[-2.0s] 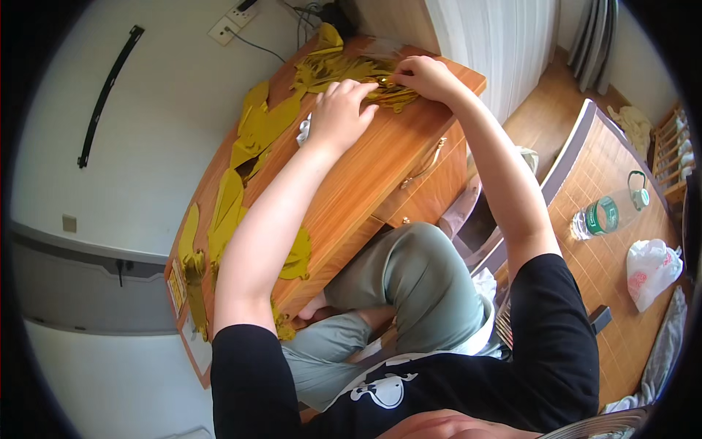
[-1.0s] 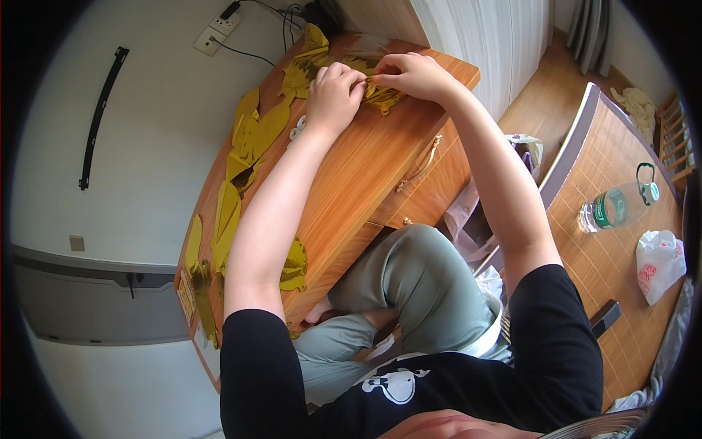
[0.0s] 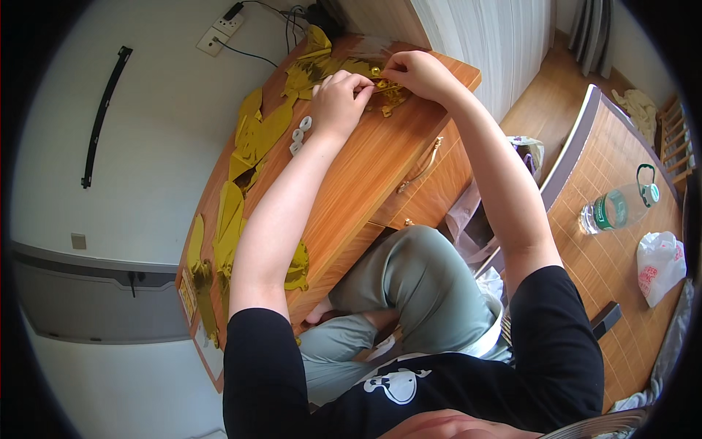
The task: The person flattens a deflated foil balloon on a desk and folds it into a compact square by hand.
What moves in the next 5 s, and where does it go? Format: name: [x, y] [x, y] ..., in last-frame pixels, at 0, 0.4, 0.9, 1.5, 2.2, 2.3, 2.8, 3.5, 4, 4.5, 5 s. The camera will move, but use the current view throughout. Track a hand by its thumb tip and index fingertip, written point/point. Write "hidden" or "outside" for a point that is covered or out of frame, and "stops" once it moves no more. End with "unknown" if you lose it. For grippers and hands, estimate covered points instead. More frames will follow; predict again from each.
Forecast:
gold foil letter balloon: [382, 88] [372, 82] [357, 71] outside [582, 248] [534, 276] [387, 245] [146, 236] [229, 270] [246, 270] [247, 270]
left hand: [371, 88]/[369, 88] [370, 84]/[362, 80] [367, 106]/[351, 95] [322, 94]/[322, 91] [287, 136]/[279, 120] [282, 128]/[273, 112] [238, 243]/[241, 229] [225, 264]/[220, 254] [234, 268]/[230, 257] [237, 268]/[230, 257] [237, 267]/[220, 251]
right hand: [385, 71]/[390, 70] [380, 82]/[383, 71] [348, 42]/[360, 41] unknown

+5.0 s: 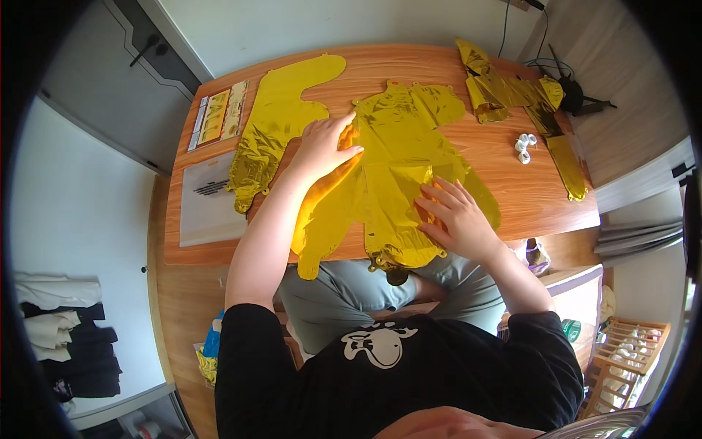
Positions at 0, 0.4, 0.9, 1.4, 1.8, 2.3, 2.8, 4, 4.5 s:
left hand: [361, 148]/[351, 114] [363, 150]/[358, 126] [361, 152]/[355, 126] [359, 148]/[344, 115] [357, 169]/[344, 124] [372, 157]/[357, 113] [372, 172]/[358, 120] [370, 179]/[358, 118] [371, 178]/[358, 118]
right hand: [426, 226]/[422, 200] [427, 224]/[421, 199] [459, 190]/[455, 174] [460, 184]/[456, 170] [458, 175]/[452, 166] [461, 179]/[455, 169] [461, 181]/[454, 173] [460, 180]/[455, 171] [465, 175]/[459, 166]

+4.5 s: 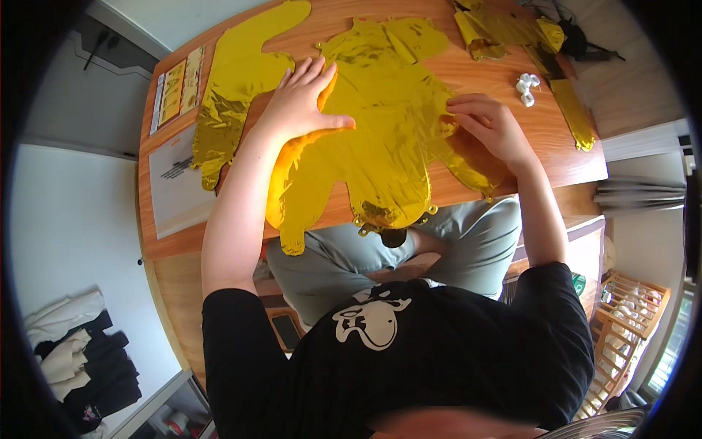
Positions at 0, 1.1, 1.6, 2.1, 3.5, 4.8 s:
right hand: [461, 118]/[453, 109] [401, 9]/[406, 4] [383, 30]/[381, 18] [371, 42]/[371, 29] [461, 116]/[478, 105] [398, 103]/[394, 78]

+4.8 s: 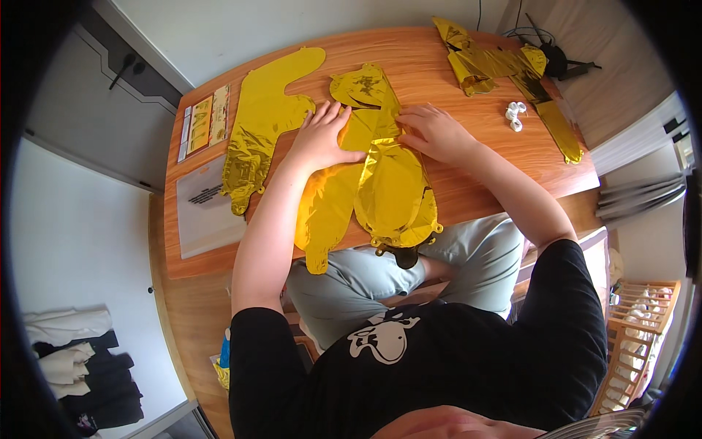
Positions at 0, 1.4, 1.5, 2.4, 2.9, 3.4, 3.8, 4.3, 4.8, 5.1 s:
large gold foil letter balloon: [353, 178] [358, 182] [354, 180] [349, 165] [350, 165] [348, 167] [349, 169] [351, 172] [346, 157] [343, 161]
left hand: [359, 156]/[346, 106] [355, 147]/[345, 102] [352, 136]/[340, 100] [385, 90]/[377, 82] [391, 100]/[387, 84] [392, 108]/[384, 85] [392, 108]/[384, 82] [391, 96]/[384, 75] [413, 203]/[414, 193] [416, 214]/[419, 195]
right hand: [405, 138]/[400, 117] [394, 164]/[389, 115] [397, 169]/[386, 117] [386, 162]/[380, 116] [381, 162]/[381, 118] [378, 164]/[380, 120] [379, 164]/[381, 119] [376, 164]/[379, 118] [389, 174]/[376, 129] [384, 168]/[379, 120]

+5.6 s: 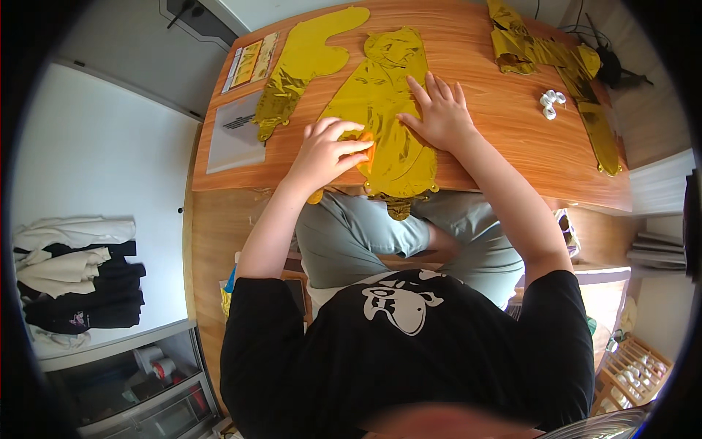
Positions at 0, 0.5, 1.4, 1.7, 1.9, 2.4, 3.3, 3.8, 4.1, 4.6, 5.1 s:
left hand: [360, 156]/[367, 144] [352, 140]/[371, 128] [407, 164]/[421, 139] [399, 165]/[399, 116] [395, 164]/[391, 111] [394, 165]/[390, 106] [390, 181]/[385, 103] [390, 182]/[385, 103] [388, 181]/[385, 102] [388, 160]/[371, 91] [304, 175]/[306, 201]

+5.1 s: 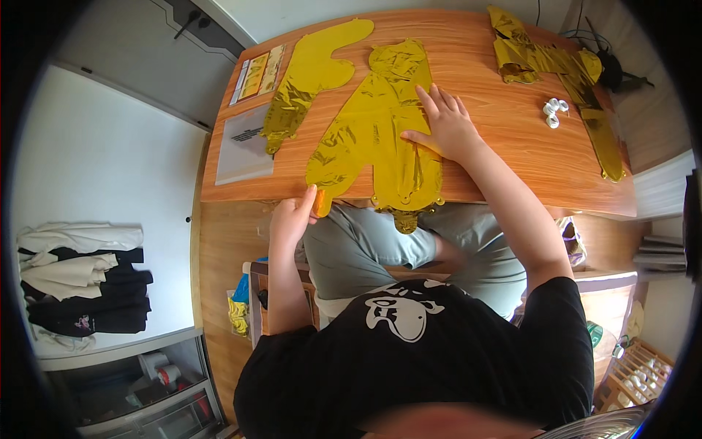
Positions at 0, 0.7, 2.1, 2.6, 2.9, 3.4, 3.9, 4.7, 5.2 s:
large gold foil letter balloon: [367, 134] [403, 130] [417, 145] [413, 142] [413, 140] [411, 138] [411, 138] [410, 135] [406, 127]
left hand: [314, 187]/[315, 213] [414, 183]/[411, 173] [401, 145]/[403, 97] [402, 145]/[406, 94] [402, 127]/[405, 90] [402, 121]/[403, 92] [388, 138]/[400, 89] [392, 111]/[394, 80] [377, 110]/[371, 77]
right hand: [404, 134]/[422, 85] [427, 126]/[421, 87] [433, 117]/[427, 99] [415, 151]/[401, 139] [405, 169]/[386, 158] [402, 177]/[382, 166] [400, 175]/[378, 160] [395, 191]/[381, 165] [391, 190]/[377, 163]

